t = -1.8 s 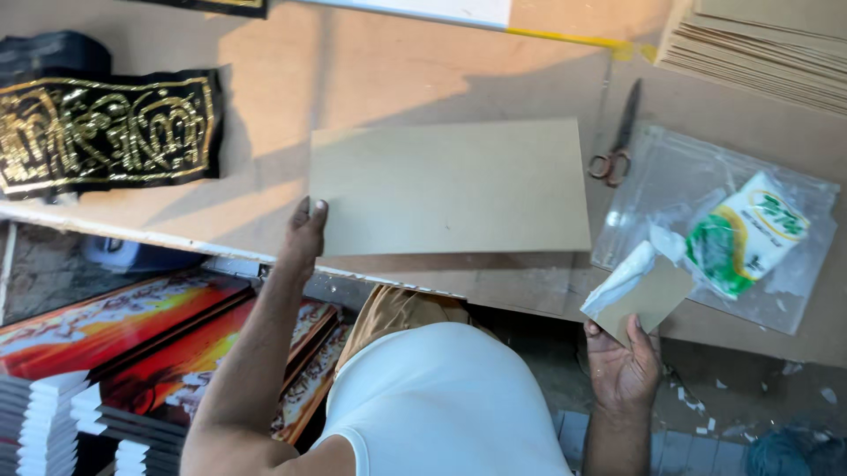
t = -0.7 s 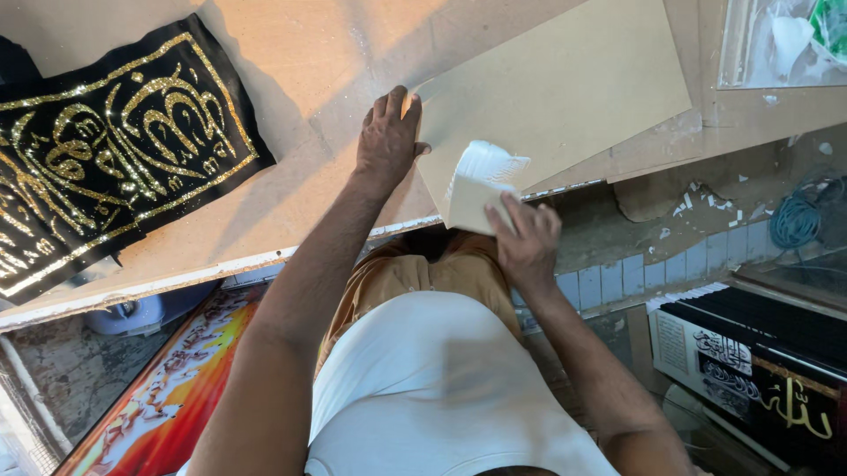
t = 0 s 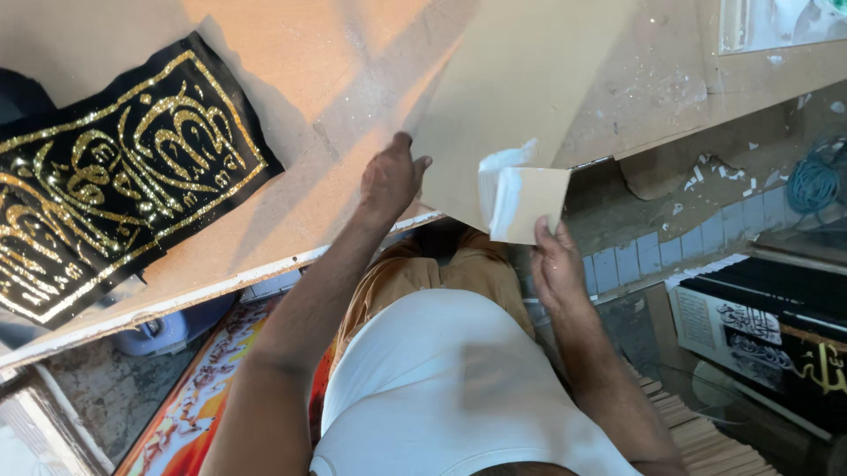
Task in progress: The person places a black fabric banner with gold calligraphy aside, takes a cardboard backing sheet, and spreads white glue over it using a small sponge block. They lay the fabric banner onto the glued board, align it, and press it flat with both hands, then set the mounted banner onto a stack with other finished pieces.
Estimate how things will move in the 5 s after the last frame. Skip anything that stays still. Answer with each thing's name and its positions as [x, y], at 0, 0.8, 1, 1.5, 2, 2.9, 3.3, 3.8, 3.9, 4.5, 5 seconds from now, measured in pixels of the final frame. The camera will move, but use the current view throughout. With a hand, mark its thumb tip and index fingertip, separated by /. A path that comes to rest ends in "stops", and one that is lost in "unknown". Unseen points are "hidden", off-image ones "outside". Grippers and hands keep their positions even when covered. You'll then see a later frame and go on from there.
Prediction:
rectangular cardboard backing sheet: [516, 79] [463, 75] [462, 76] [462, 76] [496, 145] [534, 109] stops
small square glue spreader: [529, 205] [496, 236] [533, 180] [448, 236] [638, 198] [638, 138] [472, 226] [494, 153] [600, 75] [462, 178] [504, 210]
left hand: [432, 163]/[404, 148] [429, 168]/[419, 110] [431, 168]/[421, 109] [419, 159]/[418, 110] [410, 163]/[385, 130] [400, 179]/[385, 120] [416, 170]/[396, 110] [420, 169]/[398, 108] [421, 168]/[399, 107] [410, 154]/[400, 108] [415, 153]/[399, 107]
right hand: [545, 219]/[534, 204] [523, 253]/[508, 234] [534, 215]/[531, 198] [477, 248]/[472, 240] [647, 217]/[642, 203] [650, 169]/[655, 148] [507, 236]/[497, 225] [520, 180]/[518, 175] [612, 108]/[613, 88] [481, 196]/[470, 181] [522, 221]/[515, 211]

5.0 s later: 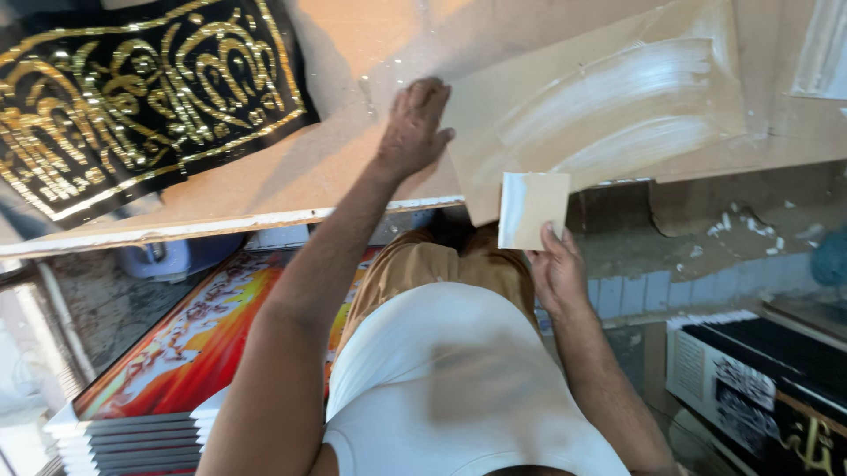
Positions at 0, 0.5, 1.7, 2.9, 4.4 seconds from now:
rectangular cardboard backing sheet: [593, 114] [540, 70] [540, 57] [575, 115] [560, 114]
small square glue spreader: [533, 210] [628, 187] [483, 220] [613, 209] [722, 123]
left hand: [457, 134]/[451, 82] [483, 191]/[461, 190] [461, 145]/[471, 118] [471, 210]/[431, 161] [465, 208]/[429, 155]
right hand: [550, 226]/[545, 214] [631, 209]/[625, 198] [506, 235]/[498, 223] [625, 219]/[623, 216] [730, 135]/[716, 130]

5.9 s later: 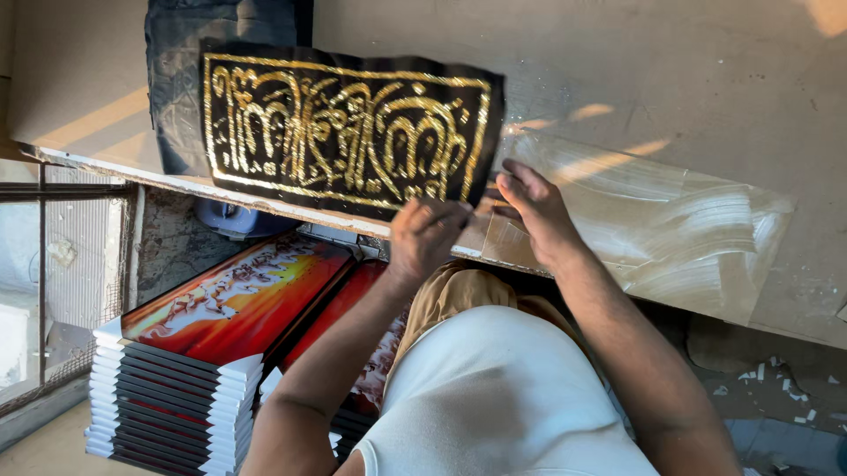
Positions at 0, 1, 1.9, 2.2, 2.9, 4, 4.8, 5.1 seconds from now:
black fabric banner with gold calligraphy: [348, 132] [600, 279] [638, 264] [636, 240] [647, 230] [643, 226] [644, 200] [667, 191]
left hand: [463, 223]/[464, 216] [473, 237]/[478, 197] [492, 185]/[488, 181] [507, 151]/[498, 152] [514, 135]/[510, 129] [508, 130]/[502, 131] [496, 152]/[493, 153] [504, 128]/[505, 134]
right hand: [507, 181]/[503, 169] [746, 323]/[756, 317] [806, 273]/[807, 272] [802, 220]/[799, 221] [816, 223]/[818, 220] [824, 217]/[814, 225] [805, 264]/[800, 258] [839, 258]/[827, 246]

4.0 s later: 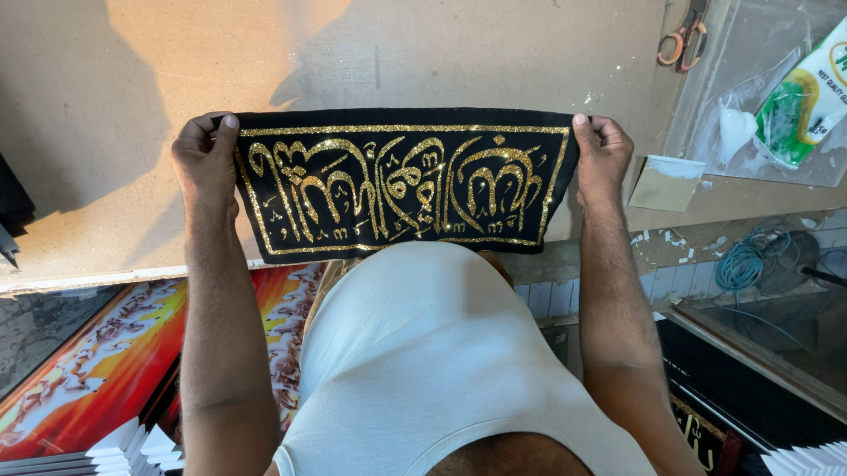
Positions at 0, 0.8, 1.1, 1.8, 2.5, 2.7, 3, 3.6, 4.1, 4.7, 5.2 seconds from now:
black fabric banner with gold calligraphy: [408, 184] [397, 157] [396, 148] [379, 156] [397, 128] [393, 126] [388, 112] [393, 125] [400, 142] [437, 133] [420, 138]
left hand: [232, 119]/[233, 120] [231, 148]/[233, 148] [201, 128]/[215, 131] [189, 146]/[204, 146] [193, 129]/[204, 131] [191, 128]/[201, 127] [182, 124]/[194, 128] [164, 121]/[180, 121] [161, 105]/[177, 110] [158, 86]/[203, 82] [169, 106]/[180, 113]
right hand: [579, 116]/[578, 125] [576, 167]/[575, 161] [593, 156]/[585, 146] [567, 187]/[562, 186] [604, 161]/[610, 147] [607, 154]/[607, 158] [607, 153]/[610, 156] [627, 166]/[620, 142] [666, 121]/[643, 110] [650, 97]/[625, 95] [663, 112]/[645, 106]

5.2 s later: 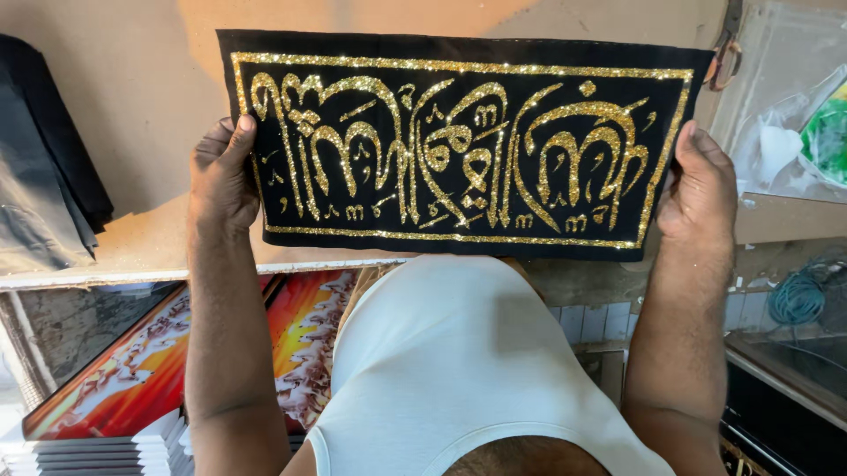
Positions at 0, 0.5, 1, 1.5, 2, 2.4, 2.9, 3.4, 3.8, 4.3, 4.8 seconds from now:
black fabric banner with gold calligraphy: [457, 148] [455, 147] [440, 151] [441, 145] [435, 148] [435, 148] [435, 148] [435, 148] [441, 168] [437, 202] [436, 204]
left hand: [247, 120]/[253, 126] [250, 122]/[254, 125] [248, 126]/[249, 130] [343, 127]/[291, 83] [363, 137]/[313, 84] [362, 136]/[313, 84] [438, 146]/[411, 81] [345, 126]/[294, 77] [373, 242]/[337, 182] [376, 281]/[337, 216] [382, 292]/[340, 217]
right hand: [691, 125]/[673, 120] [685, 121]/[667, 111] [665, 127]/[641, 119] [569, 128]/[609, 93] [528, 143]/[576, 96] [526, 142]/[575, 96] [447, 164]/[474, 93] [548, 126]/[603, 78] [511, 227]/[533, 174] [499, 277]/[517, 211] [508, 280]/[525, 214]

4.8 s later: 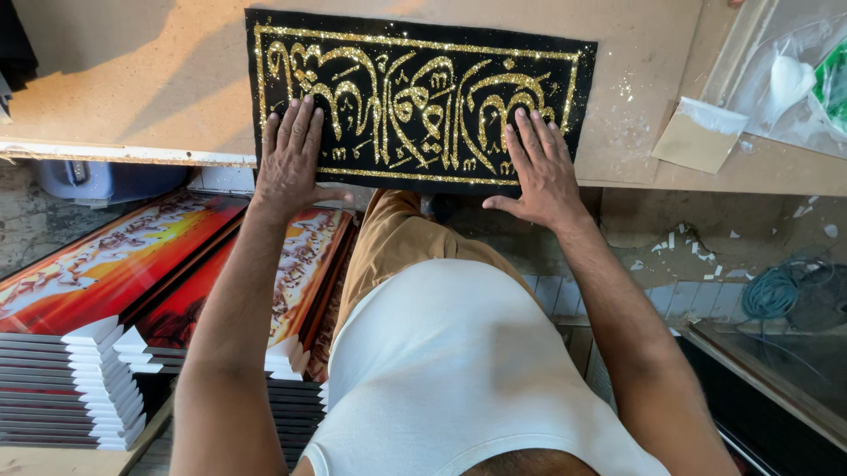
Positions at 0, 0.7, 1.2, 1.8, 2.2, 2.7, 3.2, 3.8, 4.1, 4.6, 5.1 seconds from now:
black fabric banner with gold calligraphy: [418, 106] [416, 102] [416, 100] [410, 78] [412, 85] [412, 85] [412, 85] [403, 137] [405, 138] [304, 20] outside
left hand: [353, 200]/[315, 111] [391, 96]/[367, 34] [404, 82]/[374, 21] [403, 53]/outside [327, 78]/[282, 14] [398, 100]/[374, 48] [323, 116]/[276, 63] [354, 196]/[366, 202] [363, 204]/[366, 195] [261, 120]/[271, 111] outside
right hand: [486, 202]/[511, 129] [449, 95]/[469, 37] [442, 68]/[468, 35] [420, 51]/outside [479, 83]/[528, 22] [399, 129]/[420, 59] [518, 131]/[575, 85] [568, 207]/[564, 202] [573, 185]/[547, 173] [505, 110]/[486, 97] [522, 119]/[515, 123]

